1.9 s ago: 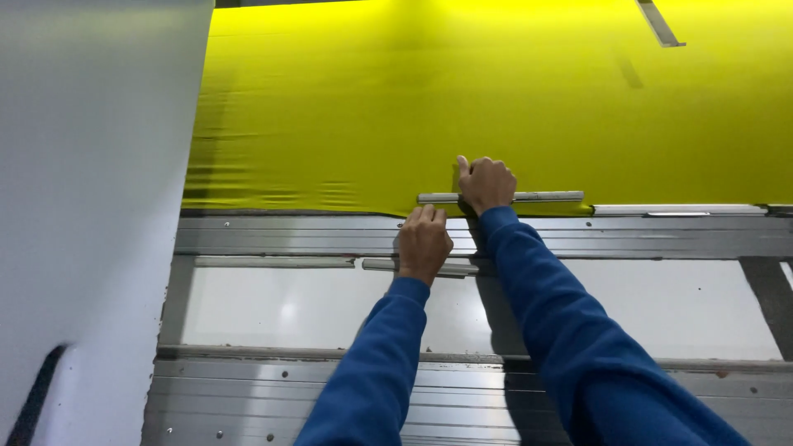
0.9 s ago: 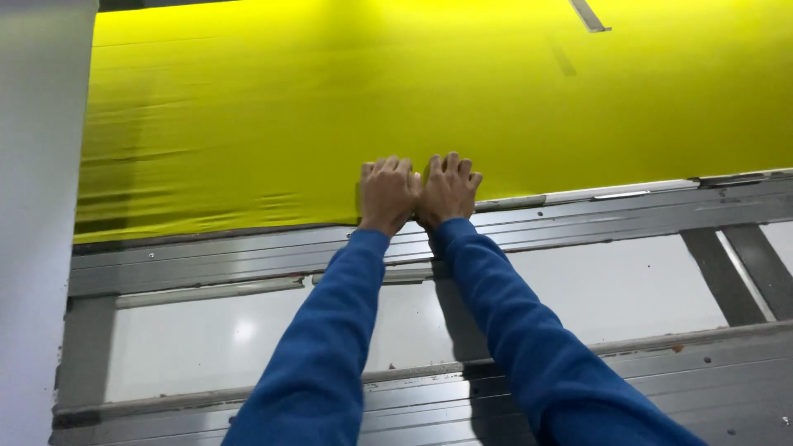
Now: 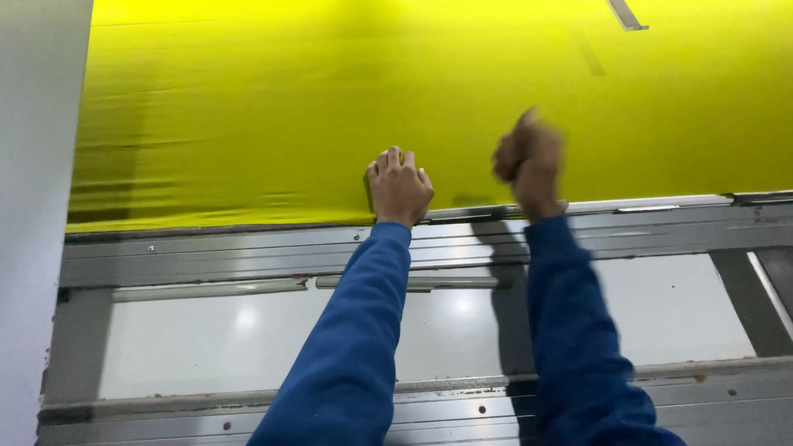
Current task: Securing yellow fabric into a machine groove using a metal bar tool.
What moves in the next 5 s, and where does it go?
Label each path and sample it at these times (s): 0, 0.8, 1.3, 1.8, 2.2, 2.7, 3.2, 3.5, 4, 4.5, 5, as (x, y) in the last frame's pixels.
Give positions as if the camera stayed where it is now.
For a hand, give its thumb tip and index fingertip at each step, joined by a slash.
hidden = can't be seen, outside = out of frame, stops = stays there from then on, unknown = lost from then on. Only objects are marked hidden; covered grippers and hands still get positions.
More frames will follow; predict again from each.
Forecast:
metal clamp bar: (411, 282) (411, 282) (411, 282) (417, 287) (409, 270) (330, 200) (316, 201) (316, 202) (316, 202) (316, 202) (320, 218)
yellow fabric: (428, 105) (428, 105) (428, 105) (428, 105) (428, 105) (390, 103) (365, 116) (365, 118) (361, 115) (371, 113) (355, 115)
left hand: (422, 174)/(411, 163) (429, 182)/(430, 163) (390, 219)/(389, 199) (326, 242)/(325, 219) (305, 240)/(305, 219) (288, 223)/(287, 218) (284, 219)/(282, 215) (273, 221)/(276, 215) (259, 222)/(264, 210) (258, 244)/(262, 234) (259, 242)/(265, 234)
right hand: (529, 114)/(527, 151) (439, 180)/(445, 161) (405, 219)/(414, 197) (400, 291)/(400, 269) (394, 271)/(393, 258) (312, 200)/(302, 191) (292, 222)/(290, 213) (294, 226)/(293, 220) (268, 221)/(269, 215) (267, 239)/(270, 236) (281, 183)/(306, 201)

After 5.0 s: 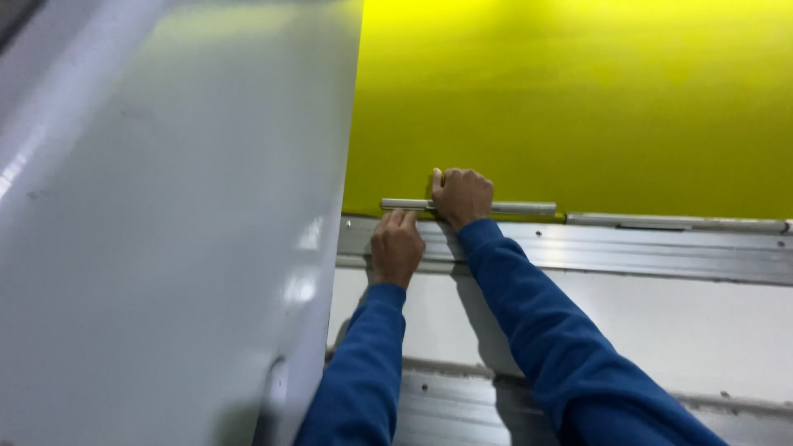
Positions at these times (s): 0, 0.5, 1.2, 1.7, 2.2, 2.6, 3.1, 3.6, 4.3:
left hand: (410, 222)/(416, 216) (415, 223)/(416, 224) (435, 165)/(429, 143) (439, 172)/(436, 161) (437, 176)/(432, 164) (433, 180)/(432, 167) (451, 219)/(439, 195) (472, 391)/(462, 346) outside
right hand: (433, 170)/(450, 189) (450, 183)/(455, 198) (438, 192)/(450, 174) (447, 187)/(456, 179) (448, 159)/(456, 194) (452, 192)/(465, 178) (476, 230)/(492, 200) (535, 392)/(549, 339) outside

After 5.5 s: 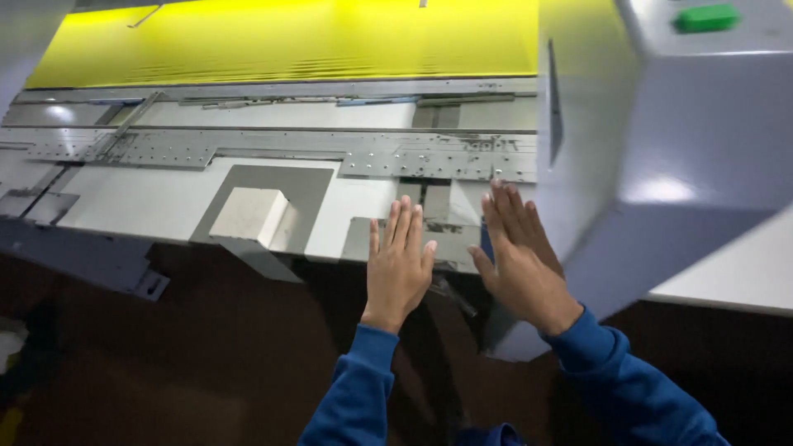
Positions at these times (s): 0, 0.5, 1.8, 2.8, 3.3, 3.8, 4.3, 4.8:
metal clamp bar: (461, 99) (461, 99) (459, 65) (484, 38) (490, 45) stops
yellow fabric: (304, 41) (304, 41) (304, 41) (304, 41) (408, 21) stops
left hand: (436, 242)/(420, 207) (421, 197)/(413, 167) (453, 53)/(459, 45) (446, 56)/(447, 56) (454, 56)/(456, 58) (464, 59)/(454, 63) (448, 57)/(444, 56) (452, 52)/(450, 48)
right hand: (467, 252)/(483, 198) (454, 211)/(473, 167) (457, 71)/(454, 63) (492, 36)/(487, 38) (491, 48)/(488, 43) (466, 55)/(464, 53) (460, 52)/(457, 53) (457, 51)/(454, 50)

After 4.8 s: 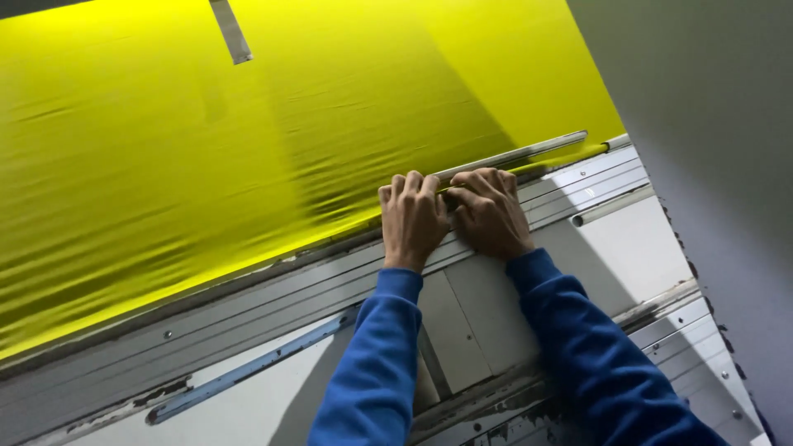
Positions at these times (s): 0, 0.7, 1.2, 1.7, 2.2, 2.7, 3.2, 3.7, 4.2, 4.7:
metal clamp bar: (508, 156) (508, 156) (508, 156) (524, 165) (531, 171) (546, 169) stops
yellow fabric: (285, 134) (277, 128) (253, 122) (260, 130) (270, 133) (286, 120) stops
left hand: (441, 200)/(434, 192) (461, 196)/(462, 201) (470, 206)/(470, 215) (463, 212)/(467, 210) (462, 215)/(464, 213) (467, 213)/(472, 213) (486, 149)/(474, 145) (457, 148)/(441, 123) (465, 149)/(447, 125) (469, 156)/(462, 138)
right hand: (459, 205)/(446, 196) (467, 190)/(466, 187) (476, 205)/(474, 203) (461, 132)/(473, 152) (458, 151)/(467, 132) (461, 151)/(468, 123) (480, 145)/(472, 125) (484, 112)/(474, 116) (491, 118)/(487, 139) (472, 132)/(482, 145)

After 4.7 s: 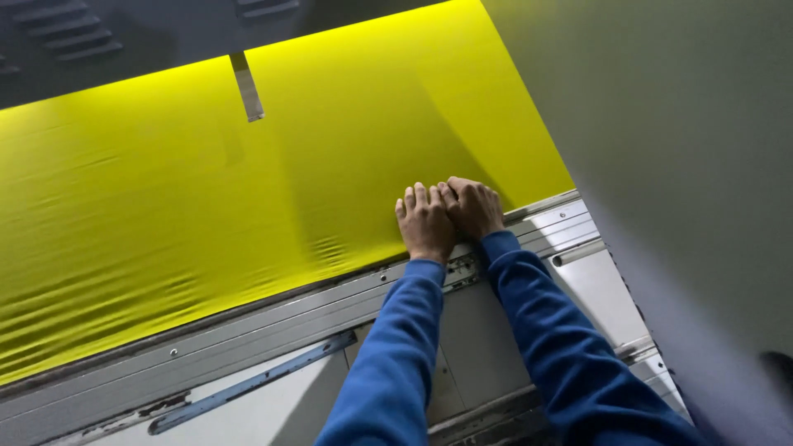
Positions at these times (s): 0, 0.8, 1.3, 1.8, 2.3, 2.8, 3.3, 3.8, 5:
metal clamp bar: (580, 251) (580, 251) (580, 251) (557, 282) (488, 325) (478, 350) (417, 378) (317, 285) (279, 287)
yellow fabric: (273, 180) (273, 180) (273, 180) (273, 180) (273, 180) (273, 180) (273, 180) (273, 180) (142, 242)
left hand: (440, 206)/(434, 190) (416, 381)/(407, 337) (529, 394)/(533, 344) (486, 387)/(472, 339) (378, 436)/(379, 392) outside/(363, 437) outside/(271, 437) (195, 356)/(200, 345) (193, 350)/(199, 343)
right hand: (440, 186)/(453, 197) (417, 376)/(433, 333) (545, 359)/(577, 321) (482, 371)/(496, 343) (434, 422)/(417, 393) (432, 426)/(415, 412) (365, 437)/(344, 418) (281, 311)/(265, 298) (229, 338)/(224, 322)

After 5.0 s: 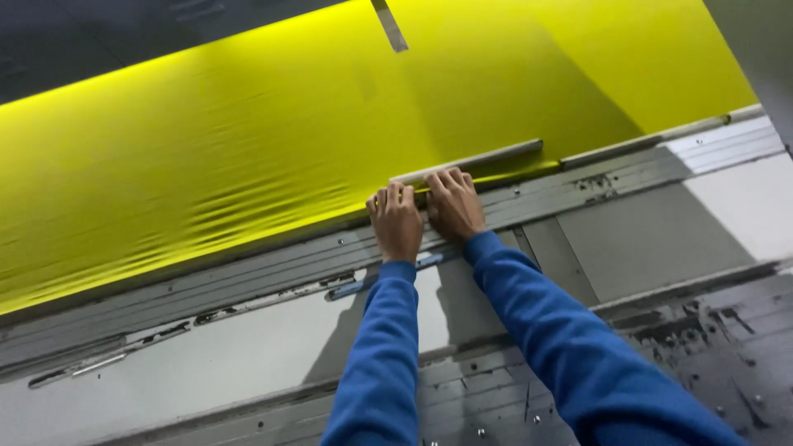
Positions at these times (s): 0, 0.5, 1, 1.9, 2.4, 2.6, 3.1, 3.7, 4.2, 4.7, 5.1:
metal clamp bar: (467, 162) (467, 162) (467, 162) (485, 173) (486, 178) (484, 181) (484, 176) (494, 177) (485, 180) (483, 188) (483, 188)
yellow fabric: (365, 118) (359, 101) (368, 95) (404, 89) (400, 83) stops
left hand: (407, 200)/(411, 195) (409, 194)/(415, 191) (414, 204)/(419, 199) (421, 199)/(426, 197) (420, 199)/(425, 198) (419, 200)/(424, 199) (441, 143)/(427, 124) (423, 157)/(420, 136) (424, 162)/(423, 147) (407, 213)/(398, 193) (321, 331)/(315, 296)
right hand: (428, 197)/(426, 183) (427, 197)/(420, 186) (428, 204)/(425, 199) (445, 138)/(453, 156) (442, 151)/(456, 146) (439, 158)/(454, 134) (441, 147)/(451, 129) (493, 66)/(507, 101) (431, 138)/(442, 150) (406, 202)/(415, 182) (364, 334)/(385, 291)

